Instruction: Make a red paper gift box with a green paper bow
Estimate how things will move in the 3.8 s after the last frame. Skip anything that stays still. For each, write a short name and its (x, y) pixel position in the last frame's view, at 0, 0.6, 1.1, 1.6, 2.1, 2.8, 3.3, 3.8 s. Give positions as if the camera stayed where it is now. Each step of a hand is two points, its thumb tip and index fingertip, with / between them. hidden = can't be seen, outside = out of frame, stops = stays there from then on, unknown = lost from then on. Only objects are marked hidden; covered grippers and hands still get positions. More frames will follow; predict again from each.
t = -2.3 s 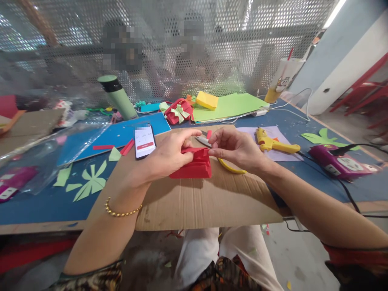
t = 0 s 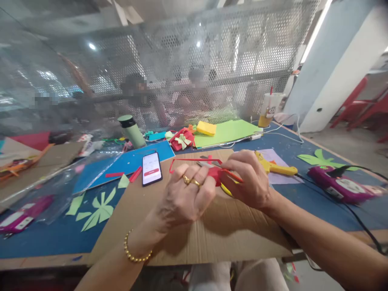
red paper box: (212, 171) (213, 175) (208, 181) (205, 183) (206, 185) (207, 189) stops
left hand: (207, 185)/(219, 181) (207, 190)/(217, 189) (194, 174)/(204, 177) (194, 177)/(198, 173) (195, 180)/(202, 175) (197, 180)/(204, 176) stops
right hand: (220, 171)/(215, 169) (222, 171)/(216, 176) (212, 170)/(211, 168) (209, 171)/(210, 169) (208, 179)/(213, 178) (210, 180)/(218, 183) (211, 179)/(211, 178) (208, 179)/(215, 182)

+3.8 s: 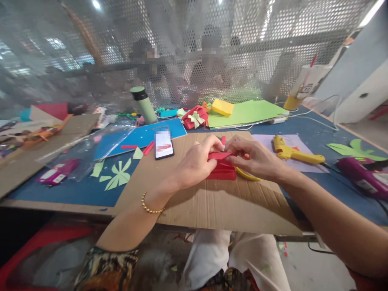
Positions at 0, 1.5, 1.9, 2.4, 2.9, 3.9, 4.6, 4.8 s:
red paper box: (221, 167) (221, 167) (222, 168) (222, 168) (215, 161) (221, 168) (214, 159) (217, 164)
left hand: (211, 158)/(220, 153) (211, 159)/(223, 152) (211, 159)/(224, 152) (212, 160)/(225, 151) (207, 155)/(218, 143) (211, 160)/(227, 150) (208, 153)/(216, 139) (208, 158)/(223, 144)
right hand: (222, 156)/(228, 160) (223, 158)/(227, 163) (224, 158)/(226, 163) (222, 158)/(227, 163) (228, 146)/(231, 152) (220, 159)/(228, 164) (226, 147)/(226, 149) (223, 156)/(224, 156)

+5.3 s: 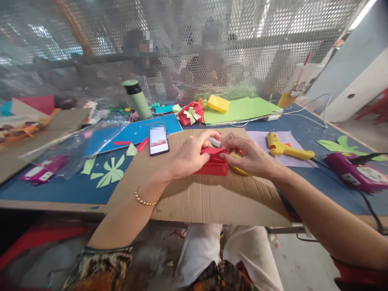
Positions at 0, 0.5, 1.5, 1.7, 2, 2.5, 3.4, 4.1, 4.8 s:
red paper box: (213, 161) (216, 165) (215, 164) (216, 165) (215, 164) (209, 157) (209, 145) (221, 131) (217, 141)
left hand: (206, 154)/(221, 141) (207, 155)/(223, 144) (207, 156)/(224, 143) (207, 156)/(224, 144) (207, 155)/(223, 142) (203, 150)/(214, 134) (200, 139)/(206, 126) (192, 104)/(194, 116) (222, 140)/(218, 133)
right hand: (218, 154)/(224, 158) (220, 155)/(223, 160) (215, 156)/(218, 161) (216, 156)/(217, 162) (217, 156)/(220, 161) (222, 144)/(219, 143) (221, 160)/(215, 125) (229, 135)/(232, 111) (228, 137)/(226, 123)

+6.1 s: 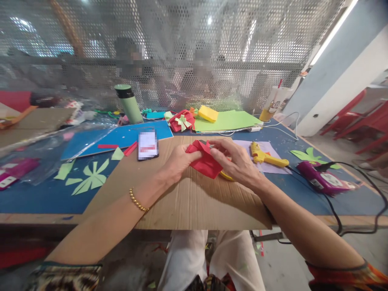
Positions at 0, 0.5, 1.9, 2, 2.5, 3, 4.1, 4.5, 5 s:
red paper box: (204, 158) (209, 161) (205, 155) (206, 155) (206, 156) (204, 156) (202, 162) (204, 149) (205, 147)
left hand: (211, 154)/(204, 154) (217, 165)/(212, 160) (210, 160)/(209, 151) (210, 160)/(209, 152) (212, 161)/(210, 153) (203, 147)/(208, 152) (211, 149)/(210, 155) (205, 138)/(202, 139) (203, 139)/(201, 135)
right hand: (209, 150)/(205, 147) (212, 150)/(209, 155) (211, 155)/(198, 147) (212, 154)/(199, 145) (213, 153)/(201, 150) (213, 151)/(202, 148) (208, 156)/(200, 161) (222, 137)/(219, 131) (212, 148)/(206, 146)

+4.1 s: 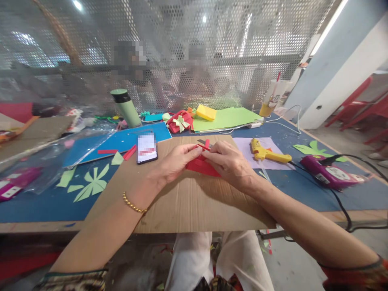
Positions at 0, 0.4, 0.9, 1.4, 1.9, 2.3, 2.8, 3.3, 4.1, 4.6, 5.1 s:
red paper box: (201, 162) (202, 149) (203, 148) (204, 148) (204, 147) (208, 151) (204, 148) (205, 150) (196, 145) (197, 151) (197, 152)
left hand: (209, 149)/(209, 155) (202, 138)/(200, 139) (200, 139)/(199, 135) (205, 143)/(204, 143) (206, 147)/(205, 141) (210, 153)/(209, 148) (206, 148)/(205, 142) (208, 147)/(204, 145) (196, 136)/(194, 138) (204, 146)/(201, 143) (202, 147)/(201, 144)
right hand: (207, 157)/(199, 161) (219, 135)/(217, 130) (209, 148)/(205, 146) (209, 148)/(209, 147) (208, 146)/(207, 144) (209, 152)/(210, 151) (210, 149)/(206, 142) (207, 153)/(207, 149) (218, 140)/(212, 142) (208, 150)/(209, 157) (208, 149)/(206, 152)

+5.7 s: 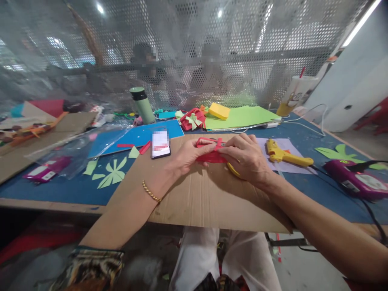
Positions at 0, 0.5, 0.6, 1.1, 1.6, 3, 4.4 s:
red paper box: (211, 152) (209, 152) (211, 153) (210, 153) (214, 148) (213, 139) (214, 143)
left hand: (221, 145)/(216, 145) (218, 146)/(217, 145) (218, 146)/(217, 147) (217, 145)/(216, 145) (222, 138)/(218, 145) (209, 134)/(210, 131) (214, 141)/(212, 136)
right hand: (221, 150)/(216, 153) (214, 157)/(212, 149) (217, 155)/(212, 150) (220, 152)/(216, 151) (225, 150)/(217, 149) (241, 129)/(237, 120) (225, 144)/(220, 143)

